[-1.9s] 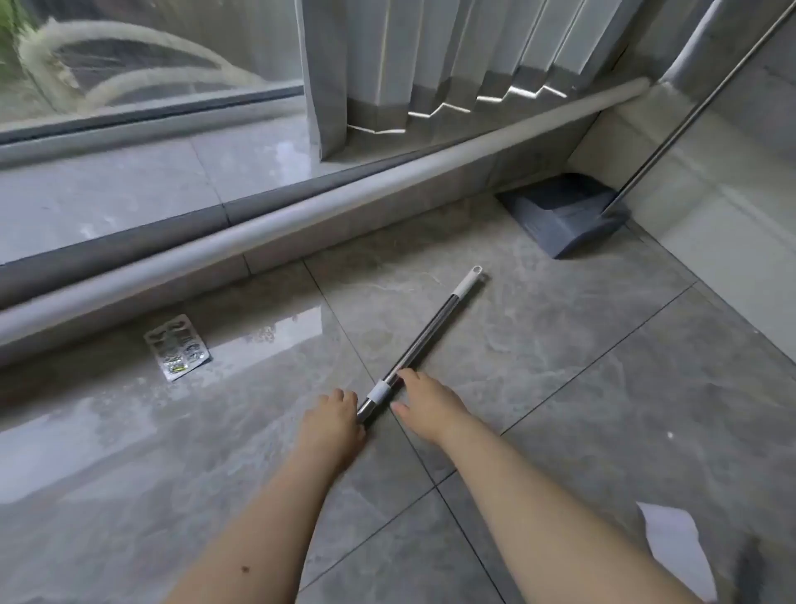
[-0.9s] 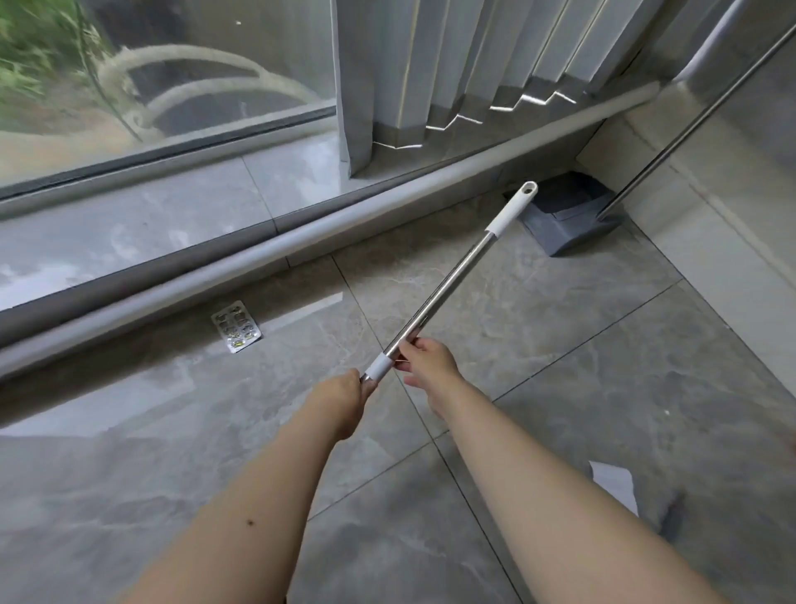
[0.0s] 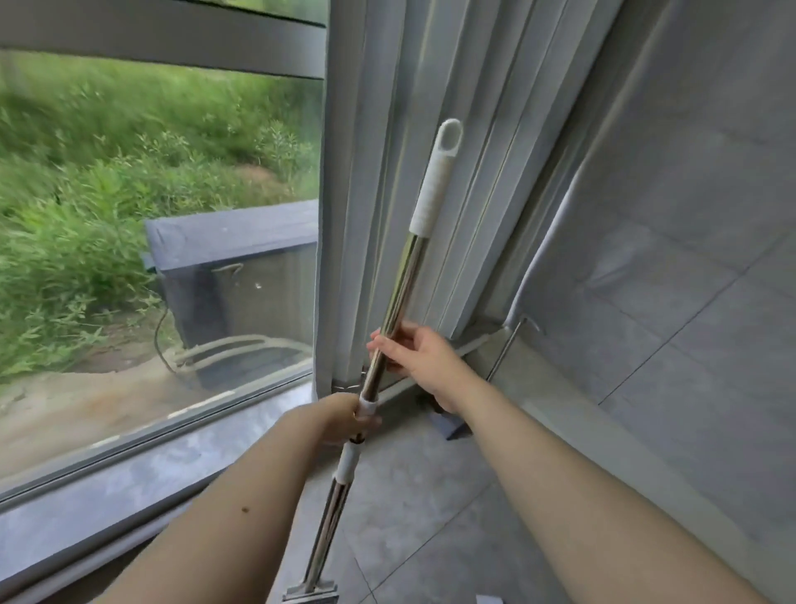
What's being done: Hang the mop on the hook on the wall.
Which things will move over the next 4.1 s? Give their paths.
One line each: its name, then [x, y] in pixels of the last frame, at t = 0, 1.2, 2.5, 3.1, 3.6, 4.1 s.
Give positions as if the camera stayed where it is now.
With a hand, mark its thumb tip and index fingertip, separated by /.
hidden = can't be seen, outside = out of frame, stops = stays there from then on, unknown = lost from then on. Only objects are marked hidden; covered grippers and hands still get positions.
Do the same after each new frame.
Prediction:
steel mop with white grip: [361, 423] [788, 271] outside outside outside outside
left hand: [378, 420]/[365, 427] [783, 256]/[785, 232] outside outside outside outside
right hand: [376, 343]/[371, 341] outside outside outside outside outside

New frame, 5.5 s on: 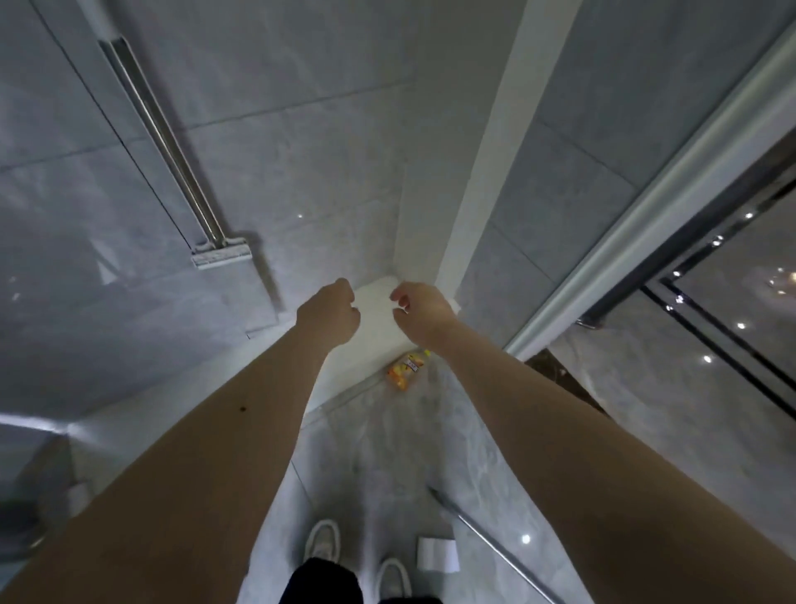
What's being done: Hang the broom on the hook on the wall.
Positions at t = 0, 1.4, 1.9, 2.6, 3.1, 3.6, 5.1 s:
gray broom with black bristles: [522, 570] [522, 570] [516, 572] [458, 468] [489, 442] [427, 268] outside
left hand: [353, 304]/[349, 296] [435, 488]/[437, 489] [430, 498]/[433, 497] [446, 451]/[443, 450] [465, 338]/[460, 350] [392, 179]/[402, 195] outside
right hand: [400, 310]/[394, 300] [461, 507]/[454, 498] [453, 515]/[449, 506] [465, 474]/[461, 469] [472, 375]/[470, 371] [437, 162]/[446, 158] outside

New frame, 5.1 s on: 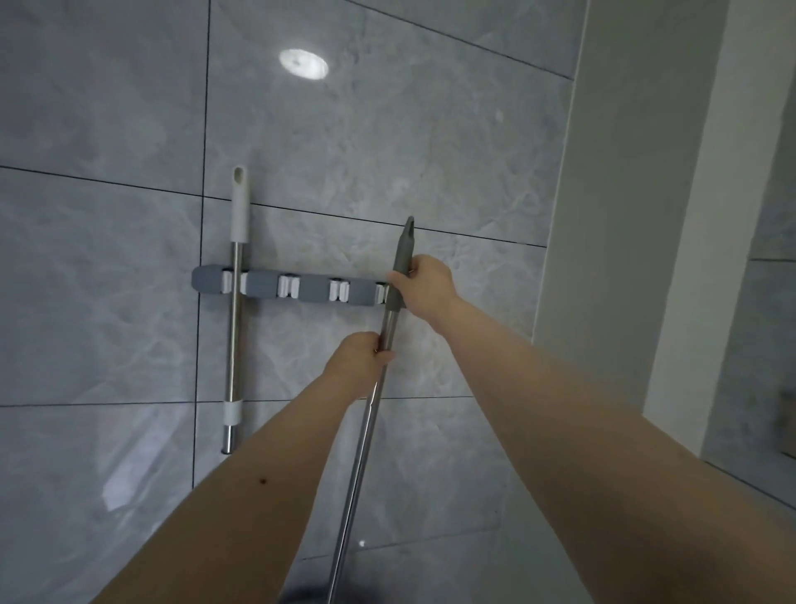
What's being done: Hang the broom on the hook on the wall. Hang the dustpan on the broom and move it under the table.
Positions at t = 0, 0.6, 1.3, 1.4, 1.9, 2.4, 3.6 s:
gray broom with black bristles: [366, 436] [367, 385] [374, 382] [373, 383] [367, 408] stops
left hand: [389, 351]/[379, 367] [386, 314]/[374, 336] [385, 313]/[381, 324] [385, 314]/[380, 326] [357, 370]/[360, 379] [282, 476]/[288, 484] unknown
right hand: [389, 272]/[398, 273] [388, 239]/[392, 244] [379, 245]/[385, 251] [380, 246]/[386, 255] [392, 304]/[395, 283] [330, 441]/[326, 429] outside

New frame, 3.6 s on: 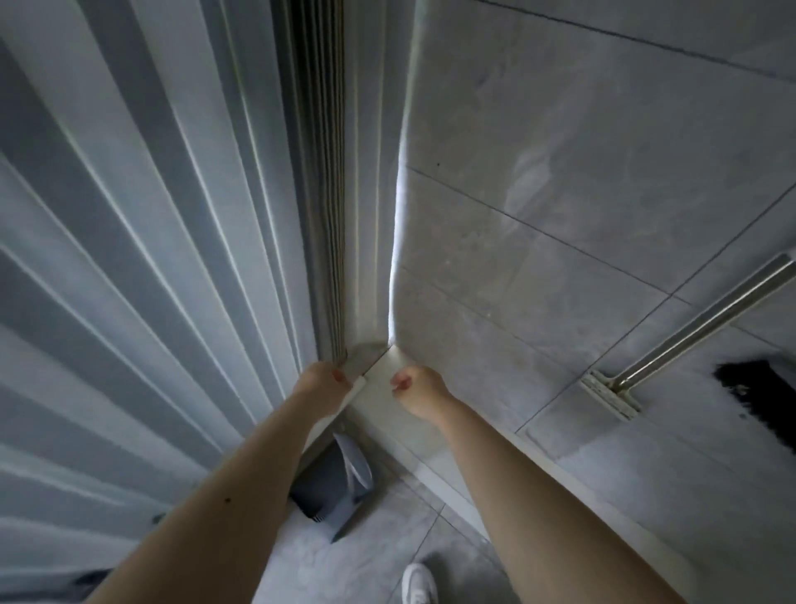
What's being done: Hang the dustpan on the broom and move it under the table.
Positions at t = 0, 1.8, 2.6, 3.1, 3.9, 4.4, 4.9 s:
gray long-handled dustpan: [336, 473] outside hidden hidden hidden hidden hidden
left hand: [348, 381]/[343, 386] outside unknown
right hand: [397, 390]/[391, 386] outside unknown

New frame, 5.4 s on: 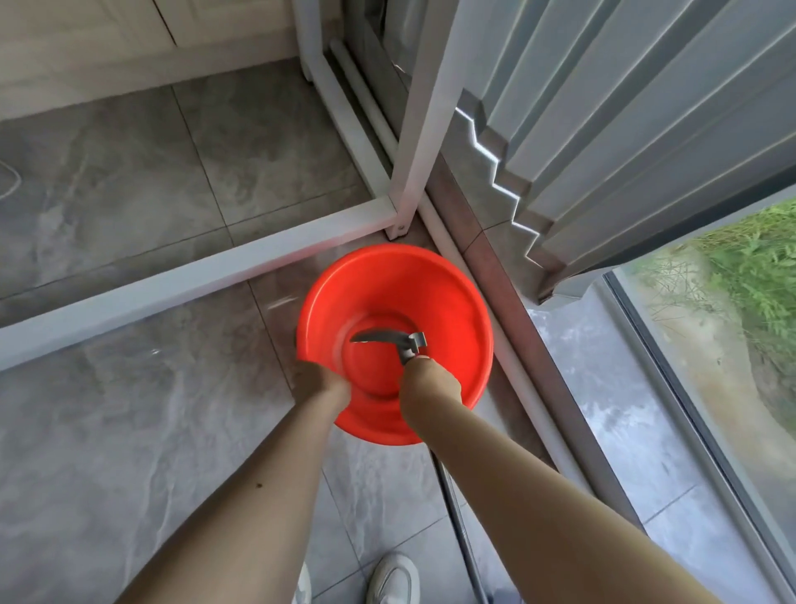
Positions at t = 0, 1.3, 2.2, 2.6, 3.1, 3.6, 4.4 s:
gray long-handled dustpan: [451, 511] outside hidden hidden hidden outside outside
red plastic bucket: [393, 339] [111, 472] outside outside outside outside outside
left hand: [337, 375]/[303, 368] outside unknown
right hand: [420, 373]/[408, 354] outside unknown

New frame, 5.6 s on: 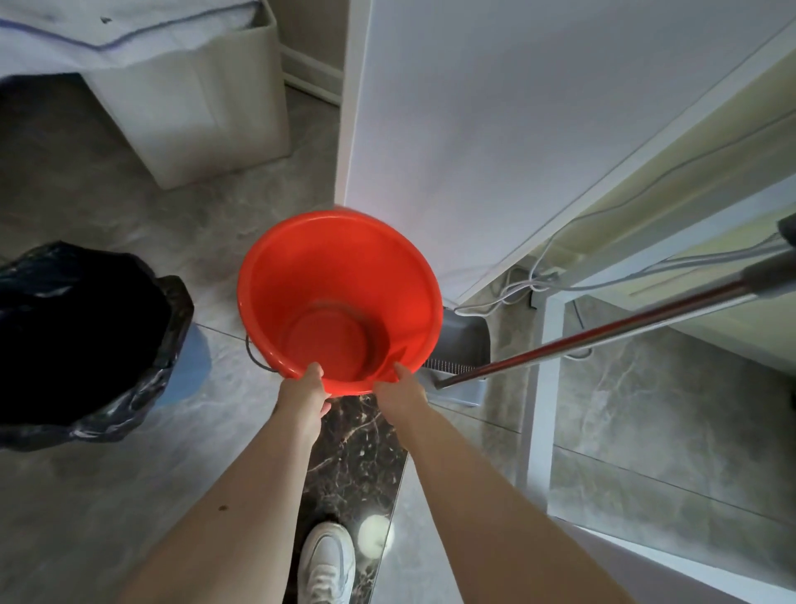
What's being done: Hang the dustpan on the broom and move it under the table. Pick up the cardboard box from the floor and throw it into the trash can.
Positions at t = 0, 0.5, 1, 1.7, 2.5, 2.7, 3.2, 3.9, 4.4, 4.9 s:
left hand: [315, 368]/[313, 373] [332, 389]/[331, 392] [363, 432]/[373, 431] outside outside outside outside outside unknown
right hand: [380, 386]/[389, 359] [390, 388]/[389, 372] [419, 452]/[405, 431] outside outside outside outside outside unknown

